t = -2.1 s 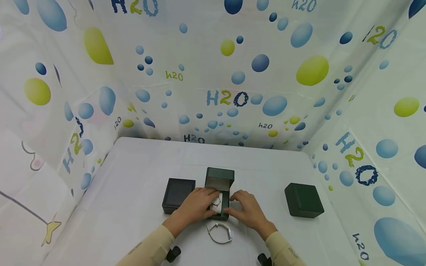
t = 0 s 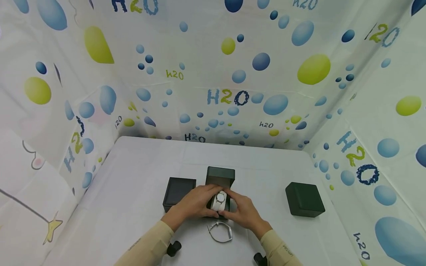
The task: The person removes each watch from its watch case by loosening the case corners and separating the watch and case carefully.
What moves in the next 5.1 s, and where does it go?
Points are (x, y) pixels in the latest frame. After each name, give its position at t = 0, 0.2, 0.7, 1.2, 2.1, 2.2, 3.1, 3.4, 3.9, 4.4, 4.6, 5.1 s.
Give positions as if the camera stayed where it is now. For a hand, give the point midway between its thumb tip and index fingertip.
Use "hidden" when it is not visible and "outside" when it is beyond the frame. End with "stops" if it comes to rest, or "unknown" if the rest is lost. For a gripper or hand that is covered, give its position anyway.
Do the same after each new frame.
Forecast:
white-faced rose gold watch: (221, 197) (220, 197) (220, 198) (219, 201) (219, 200) (219, 200) (221, 200) (219, 200) (215, 194) (211, 211) (209, 215) (206, 228)
left hand: (217, 200) (217, 201) (216, 200) (217, 204) (216, 202) (216, 202) (215, 205) (215, 203) (209, 194) (204, 207) (204, 212) (202, 225)

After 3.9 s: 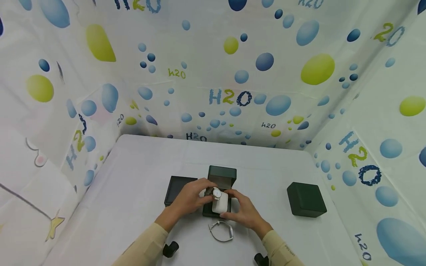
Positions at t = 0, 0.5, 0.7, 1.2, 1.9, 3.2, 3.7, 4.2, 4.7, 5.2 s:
white-faced rose gold watch: (217, 194) (212, 210) (211, 214) (208, 228) (208, 234) (201, 232) stops
left hand: (211, 194) (206, 206) (206, 212) (203, 225) (203, 231) (209, 180) (207, 169) (208, 169) (209, 176) (208, 181)
right hand: (216, 202) (214, 203) (214, 203) (214, 202) (214, 201) (212, 199) (218, 197) (231, 177) (225, 177) (225, 181)

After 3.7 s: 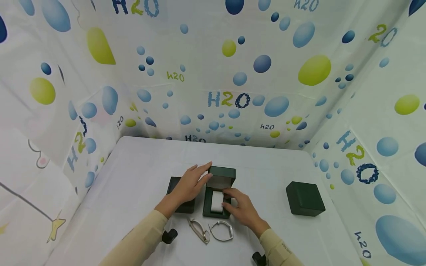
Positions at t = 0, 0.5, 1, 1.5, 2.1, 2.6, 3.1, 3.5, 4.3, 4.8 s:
left hand: (206, 169) (208, 169) (208, 176) (208, 181) (206, 185) (206, 189) (207, 196) (205, 206) (193, 199) (190, 197)
right hand: (218, 197) (230, 177) (224, 177) (224, 181) (224, 185) (224, 188) (225, 195) (222, 204) (199, 203) (200, 203)

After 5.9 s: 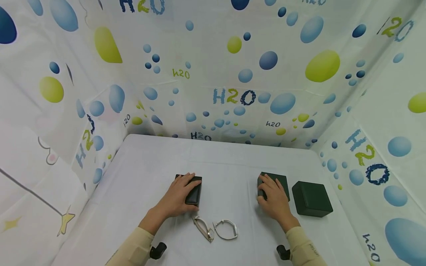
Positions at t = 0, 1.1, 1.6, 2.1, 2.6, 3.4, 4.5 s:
dark green watch case: (274, 189) (286, 191) stops
black watch case: hidden (194, 193) (210, 195) (216, 196) stops
right hand: (254, 193) (235, 194) (217, 198) stops

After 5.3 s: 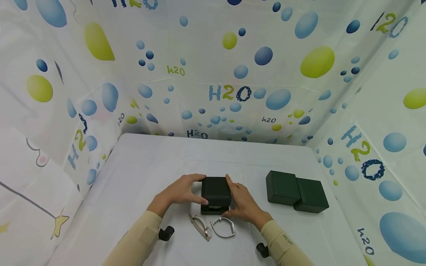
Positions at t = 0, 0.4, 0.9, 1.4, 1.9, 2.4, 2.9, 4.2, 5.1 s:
left hand: (202, 188) (202, 186) (203, 182) (202, 178) (202, 172) (204, 165) (203, 163) (214, 196) (216, 194)
right hand: (218, 195) (219, 195) (220, 196) (218, 197) (220, 198) (220, 197) (219, 197) (217, 201) (214, 203)

